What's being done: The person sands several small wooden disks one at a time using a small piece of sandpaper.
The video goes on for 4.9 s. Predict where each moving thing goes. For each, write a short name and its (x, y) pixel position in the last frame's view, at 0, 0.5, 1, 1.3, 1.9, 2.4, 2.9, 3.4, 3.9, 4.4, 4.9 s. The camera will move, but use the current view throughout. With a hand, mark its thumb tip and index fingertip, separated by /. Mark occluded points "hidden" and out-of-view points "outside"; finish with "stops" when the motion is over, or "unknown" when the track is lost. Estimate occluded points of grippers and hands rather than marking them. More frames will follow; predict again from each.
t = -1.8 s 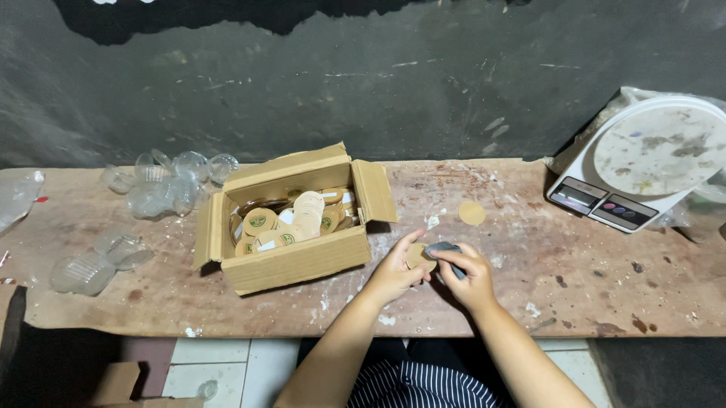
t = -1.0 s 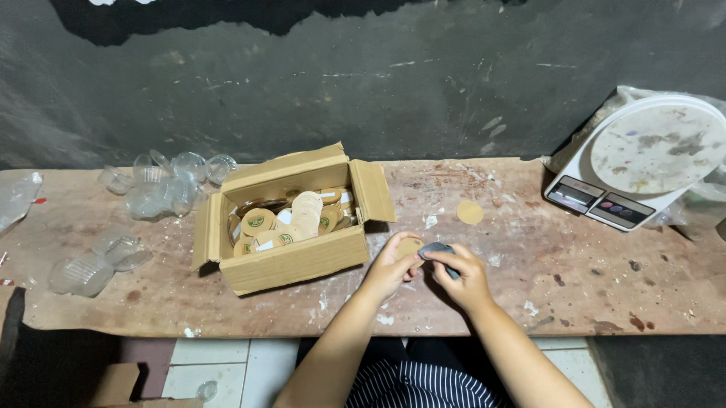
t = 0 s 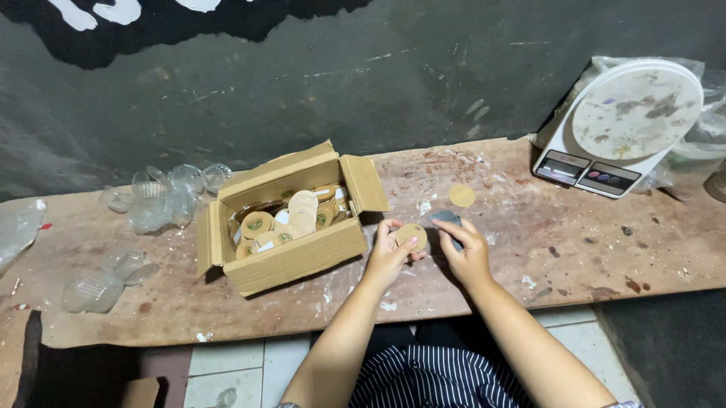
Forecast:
small grey sandpaper piece: (447, 220) (440, 223) (451, 217) (430, 235) (433, 227) (431, 231) (431, 230) (434, 225) stops
right hand: (443, 232)/(434, 223) (439, 234)/(431, 226) (446, 228)/(436, 219) (429, 247)/(420, 238) (428, 236)/(418, 229) (430, 244)/(421, 236) (429, 241)/(420, 233) stops

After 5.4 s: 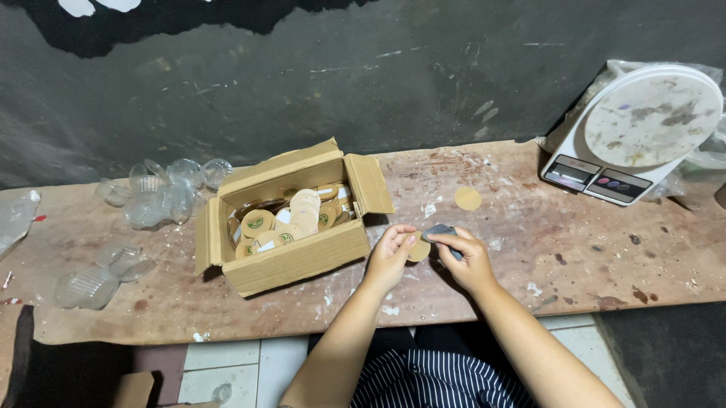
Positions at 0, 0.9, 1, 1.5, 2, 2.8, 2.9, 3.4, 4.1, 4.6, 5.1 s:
small grey sandpaper piece: (440, 232) (439, 232) (438, 233) (448, 225) (444, 224) (489, 209) (487, 210) (480, 212) (479, 213) (474, 213) (462, 220)
small wooden disk: (415, 246) (417, 251) (417, 252) (418, 249) (422, 240) (468, 184) stops
small wooden disk: (305, 203) (305, 203) (305, 203) (305, 203) (305, 203) (305, 203) (305, 203) (305, 203) (304, 202) (343, 195) (408, 231)
left hand: (412, 237)/(413, 229) (414, 241)/(416, 233) (414, 240)/(416, 232) (415, 242)/(405, 219) (417, 238)/(416, 222) (418, 246)/(415, 230) (413, 261)/(421, 270) (323, 204)/(313, 206) (306, 200)/(305, 195) (334, 191)/(331, 186) (412, 229)/(403, 216)
right hand: (436, 242)/(427, 236) (436, 244)/(427, 238) (434, 243)/(426, 237) (441, 238)/(433, 230) (434, 244)/(433, 227) (476, 217)/(483, 203) (474, 219)/(481, 203) (470, 219)/(474, 204) (468, 220)/(470, 204) (463, 222)/(465, 205) (454, 235)/(449, 217)

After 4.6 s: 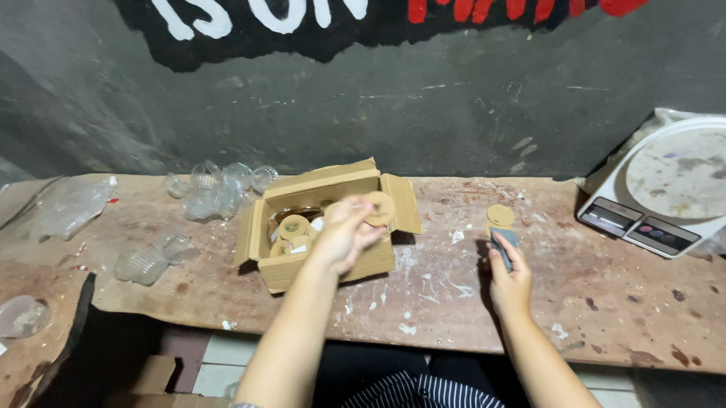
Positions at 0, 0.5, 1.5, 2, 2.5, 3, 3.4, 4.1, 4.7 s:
small grey sandpaper piece: (505, 243) (492, 247) (470, 256) (476, 258) (470, 260) (463, 267) (462, 263) (481, 254) (466, 264)
small wooden disk: (378, 209) (436, 251) stops
left hand: (370, 203)/(368, 199) (440, 250)/(433, 237) (441, 254)/(433, 237) (444, 256)/(435, 238) (439, 254)/(431, 235) (436, 254)/(428, 235) (435, 255)/(428, 238) stops
right hand: (493, 250)/(496, 234) (482, 261)/(478, 243) (465, 272)/(453, 256) (470, 271)/(458, 256) (467, 271)/(455, 260) (459, 279)/(447, 268) (462, 273)/(448, 264) (478, 269)/(464, 251) (464, 276)/(450, 264)

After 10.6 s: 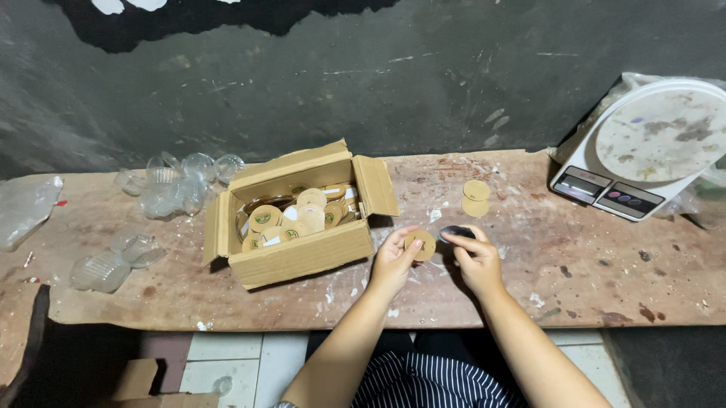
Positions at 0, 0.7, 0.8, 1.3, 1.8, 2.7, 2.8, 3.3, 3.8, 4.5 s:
small grey sandpaper piece: (457, 232) (457, 231) (457, 233) (438, 239) (437, 243) (432, 242) (433, 242) (433, 243) (443, 233) (441, 234)
right hand: (456, 248)/(443, 235) (457, 246)/(444, 231) (454, 248)/(442, 232) (437, 250)/(428, 240) (432, 254)/(428, 244) (430, 253)/(423, 246) (429, 252)/(423, 245) (432, 255)/(426, 247) (441, 245)/(437, 238) (441, 246)/(435, 240)

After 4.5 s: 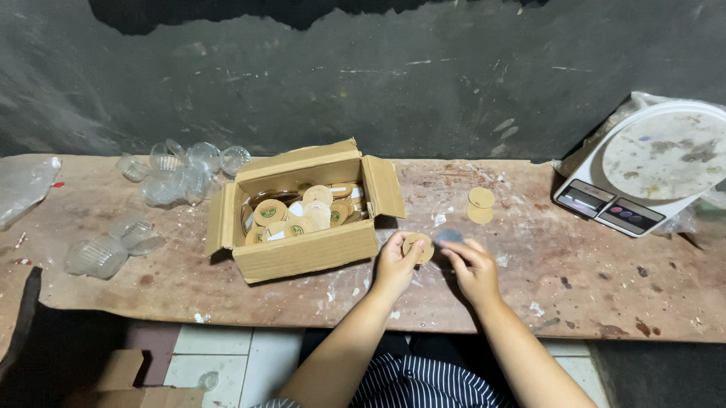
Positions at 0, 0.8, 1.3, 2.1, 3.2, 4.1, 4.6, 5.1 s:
left hand: (419, 240)/(418, 236) (434, 248)/(432, 241) (432, 245)/(431, 239) (430, 246)/(430, 239) (426, 243)/(427, 237) (427, 244)/(428, 242) (424, 245)/(426, 239) (435, 250)/(428, 235)

